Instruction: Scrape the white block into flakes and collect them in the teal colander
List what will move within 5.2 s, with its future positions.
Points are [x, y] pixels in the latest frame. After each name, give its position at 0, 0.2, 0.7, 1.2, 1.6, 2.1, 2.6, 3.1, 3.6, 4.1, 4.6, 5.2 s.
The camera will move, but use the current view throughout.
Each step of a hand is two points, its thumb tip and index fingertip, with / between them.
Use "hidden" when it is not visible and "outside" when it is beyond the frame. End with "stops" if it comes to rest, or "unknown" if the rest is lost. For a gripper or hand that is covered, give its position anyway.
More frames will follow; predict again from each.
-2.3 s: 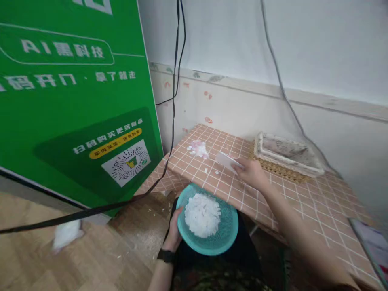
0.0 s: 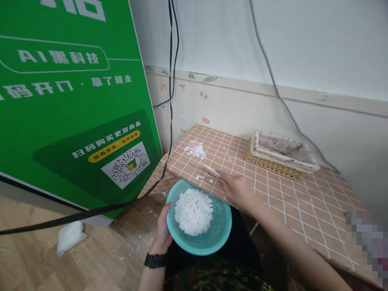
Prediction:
teal plastic colander: [199, 217] [198, 218] [199, 218] [207, 224] [209, 222] [210, 223] [215, 227] [220, 228] [221, 232] [220, 231] [218, 232] [215, 230]
flat white scraper card: [212, 171] [201, 179] [227, 165] [219, 158] [236, 140] [230, 158] [198, 150] [208, 143] [210, 145] [214, 147] stops
left hand: [175, 203]/[180, 200] [174, 203]/[180, 200] [174, 203]/[179, 201] [182, 207]/[187, 207] [185, 207]/[191, 206] [185, 206]/[192, 206] [188, 209]/[195, 208] [192, 208]/[200, 208] [191, 212]/[199, 213] [190, 213]/[198, 213] [189, 213]/[197, 211] [187, 212]/[194, 213]
right hand: [223, 180]/[217, 171] [216, 192]/[206, 181] [232, 166]/[231, 158] [224, 158]/[225, 153] [239, 142]/[241, 137] [240, 161]/[234, 160] [204, 150]/[204, 150] [213, 143]/[213, 144] [214, 144]/[215, 146] [219, 146]/[219, 146] [221, 151]/[220, 151] [220, 148]/[219, 147]

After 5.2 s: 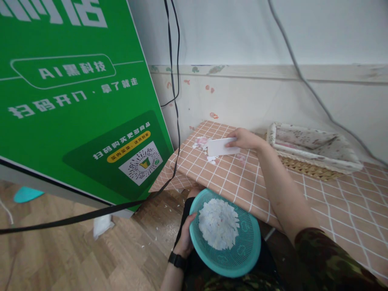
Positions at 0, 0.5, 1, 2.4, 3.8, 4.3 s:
flat white scraper card: [223, 147] [229, 148] [234, 146] [236, 151] [233, 154] [229, 153]
right hand: [229, 145]/[228, 145] [232, 147]/[233, 147] [238, 145]/[238, 144] [240, 149]/[239, 148] [237, 152]/[234, 150] [233, 151]/[230, 150]

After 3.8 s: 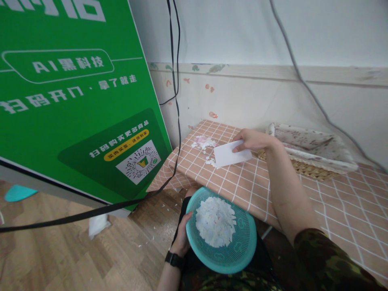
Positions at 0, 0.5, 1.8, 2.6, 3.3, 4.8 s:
flat white scraper card: [232, 154] [228, 152] [237, 157] [233, 153] [233, 150] [242, 167]
right hand: [236, 151]/[233, 150] [232, 151]/[229, 149] [238, 153]/[227, 147] [236, 148]/[226, 142] [235, 146]/[226, 139] [248, 168]/[256, 157]

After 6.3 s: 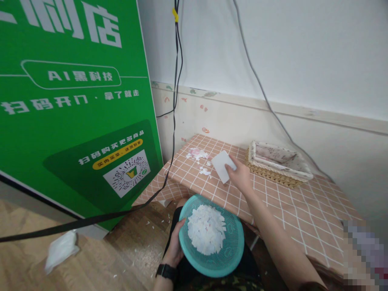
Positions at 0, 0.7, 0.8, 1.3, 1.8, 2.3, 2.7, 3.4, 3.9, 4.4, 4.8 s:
right hand: [228, 164]/[230, 155] [223, 162]/[222, 152] [223, 163]/[222, 152] [228, 163]/[227, 154] [229, 164]/[228, 154] [227, 167]/[225, 157] [228, 168]/[225, 157] [231, 169]/[229, 158] [225, 164]/[226, 155] [224, 164]/[222, 154] [220, 164]/[218, 154]

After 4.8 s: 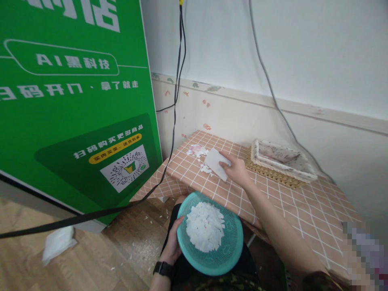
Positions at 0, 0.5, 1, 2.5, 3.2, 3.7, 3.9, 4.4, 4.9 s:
flat white scraper card: [218, 163] [219, 166] [233, 165] [218, 162] [229, 165] [227, 165] [225, 166] [223, 165] [219, 164]
right hand: [223, 162]/[221, 151] [226, 164]/[225, 153] [239, 163]/[240, 153] [225, 163]/[221, 155] [234, 164]/[233, 155] [232, 164]/[234, 155] [231, 165]/[232, 157] [228, 164]/[227, 155] [224, 163]/[223, 154]

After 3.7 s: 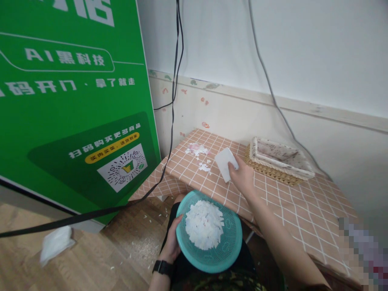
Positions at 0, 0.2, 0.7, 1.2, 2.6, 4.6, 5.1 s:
teal plastic colander: [209, 231] [209, 231] [209, 231] [209, 231] [209, 231] hidden [199, 230]
flat white scraper card: [226, 163] [224, 164] [222, 164] [218, 162] [234, 170] [226, 167] [225, 168]
right hand: [231, 163]/[233, 153] [230, 163]/[231, 155] [227, 162]/[226, 153] [223, 161]/[222, 152] [240, 170]/[242, 161] [232, 168]/[227, 168] [230, 169]/[224, 169]

